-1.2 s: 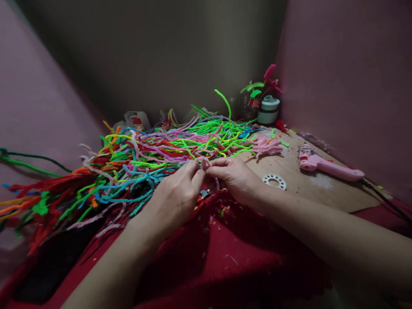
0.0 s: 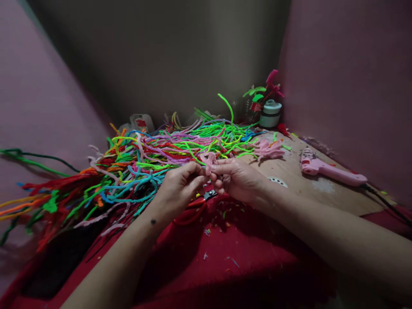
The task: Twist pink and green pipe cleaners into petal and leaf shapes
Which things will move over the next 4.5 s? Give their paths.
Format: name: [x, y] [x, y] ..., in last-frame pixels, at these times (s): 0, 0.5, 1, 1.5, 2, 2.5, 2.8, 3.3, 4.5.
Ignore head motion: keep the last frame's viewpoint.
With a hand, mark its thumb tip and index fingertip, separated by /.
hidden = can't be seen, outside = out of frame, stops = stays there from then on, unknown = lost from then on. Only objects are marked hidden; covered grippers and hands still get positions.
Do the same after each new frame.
light pink pipe cleaner petal: [209, 163] [212, 165] [210, 166] [210, 171] [199, 160] [201, 160] [201, 163] [205, 161] [210, 166]
left hand: [209, 178]/[207, 181] [203, 192]/[196, 198] [213, 176]/[208, 182] [210, 180]/[207, 181] [204, 174]/[200, 176] [207, 176]/[204, 176] [207, 178]/[204, 176] [209, 175]/[205, 171] [214, 175]/[212, 173]
right hand: [209, 171]/[211, 173] [211, 170]/[212, 169] [207, 170]/[210, 171] [209, 160]/[210, 173] [207, 165]/[210, 171] [208, 168]/[212, 171] [209, 172]/[211, 176] [207, 170]/[208, 174] [212, 154]/[211, 171]

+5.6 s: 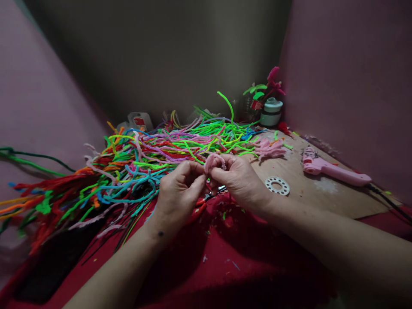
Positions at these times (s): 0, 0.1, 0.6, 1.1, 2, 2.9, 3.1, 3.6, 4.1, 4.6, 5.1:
light pink pipe cleaner petal: [212, 162] [211, 161] [210, 161] [207, 164] [206, 168] [199, 170] [201, 172] [201, 179] [202, 177] [205, 186] [200, 183]
left hand: [210, 176]/[207, 176] [209, 176]/[204, 175] [205, 170]/[207, 177] [205, 172]/[206, 180] [204, 179]/[200, 184] [206, 171]/[205, 167] [207, 175]/[206, 170] [206, 174]/[201, 177] [204, 173]/[203, 177] [204, 177]/[206, 182] [200, 166]/[202, 180]
right hand: [209, 174]/[212, 173] [209, 173]/[211, 173] [210, 174]/[209, 175] [207, 174]/[210, 175] [204, 172]/[209, 176] [199, 177]/[207, 179] [200, 181]/[209, 181] [201, 186]/[204, 195] [203, 185]/[205, 191] [199, 191]/[211, 197] [196, 190]/[201, 195]

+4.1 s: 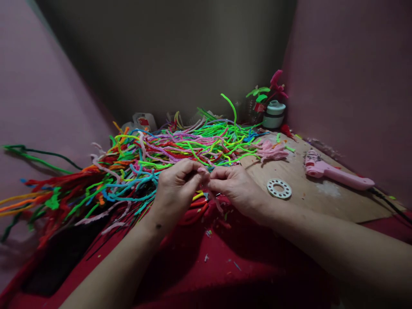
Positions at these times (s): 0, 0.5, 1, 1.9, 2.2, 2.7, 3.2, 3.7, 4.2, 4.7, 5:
light pink pipe cleaner petal: [205, 177] [208, 186] [203, 183] [205, 177] [203, 180] [201, 177] [210, 170] [211, 166] [214, 164] [214, 167] [217, 170]
left hand: [207, 173]/[206, 177] [207, 177]/[209, 182] [204, 166]/[205, 180] [210, 172]/[207, 175] [210, 176]/[205, 178] [208, 174]/[205, 179] [206, 175]/[202, 185] [212, 172]/[209, 175] [211, 169]/[211, 173] [208, 174]/[211, 175] [211, 180]/[211, 180]
right hand: [206, 185]/[207, 191] [202, 191]/[213, 197] [199, 190]/[203, 194] [206, 180]/[207, 193] [204, 184]/[201, 197] [201, 188]/[206, 196] [205, 168]/[215, 187] [209, 164]/[208, 181] [211, 167]/[209, 173] [213, 174]/[212, 172] [211, 174]/[215, 176]

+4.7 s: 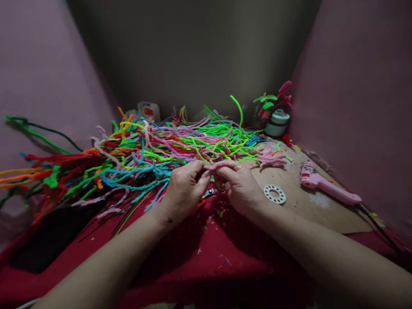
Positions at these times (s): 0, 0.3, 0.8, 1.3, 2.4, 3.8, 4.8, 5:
right hand: [216, 172]/[215, 170] [214, 172]/[217, 175] [217, 174]/[215, 173] [217, 162]/[217, 167] [219, 158]/[214, 172] [215, 166]/[211, 168] [213, 163]/[210, 164] [210, 167]/[209, 173]

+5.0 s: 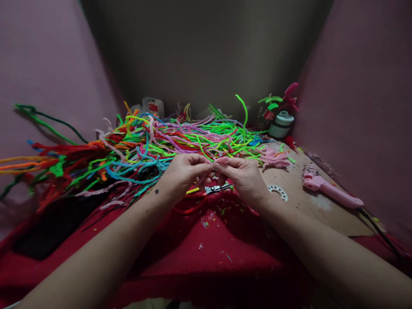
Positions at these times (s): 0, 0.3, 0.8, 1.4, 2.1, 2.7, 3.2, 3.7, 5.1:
light pink pipe cleaner petal: [220, 161] [219, 164] [220, 163] [224, 164] [224, 159] [217, 133] hidden hidden hidden
left hand: [217, 167]/[213, 172] [217, 169]/[214, 171] [216, 167]/[214, 176] [215, 175]/[213, 182] [218, 169]/[219, 181] [217, 145]/[212, 151] [258, 145]/[257, 144] [72, 228]/[55, 217] [91, 204]/[66, 212]
right hand: [215, 164]/[213, 170] [215, 167]/[214, 172] [217, 165]/[218, 172] [216, 169]/[222, 174] [218, 163]/[217, 171] [230, 151]/[222, 170] [212, 200]/[225, 208] [168, 230]/[165, 231] [103, 236]/[108, 227]

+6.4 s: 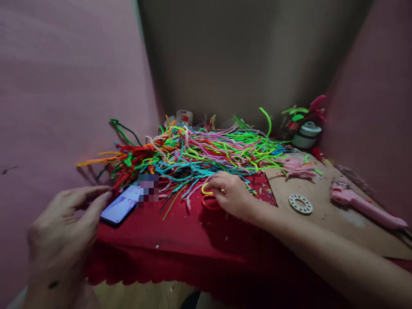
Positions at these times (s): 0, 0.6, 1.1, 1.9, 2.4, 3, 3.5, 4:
left hand: [108, 191]/[111, 183] [216, 144]/[220, 142] [210, 151]/[212, 154] [212, 148]/[214, 148] [218, 148]/[220, 149] [222, 142]/[221, 144] stops
right hand: [216, 187]/[205, 192] [254, 160]/[244, 155] [245, 174]/[236, 168] [242, 178]/[234, 173] stops

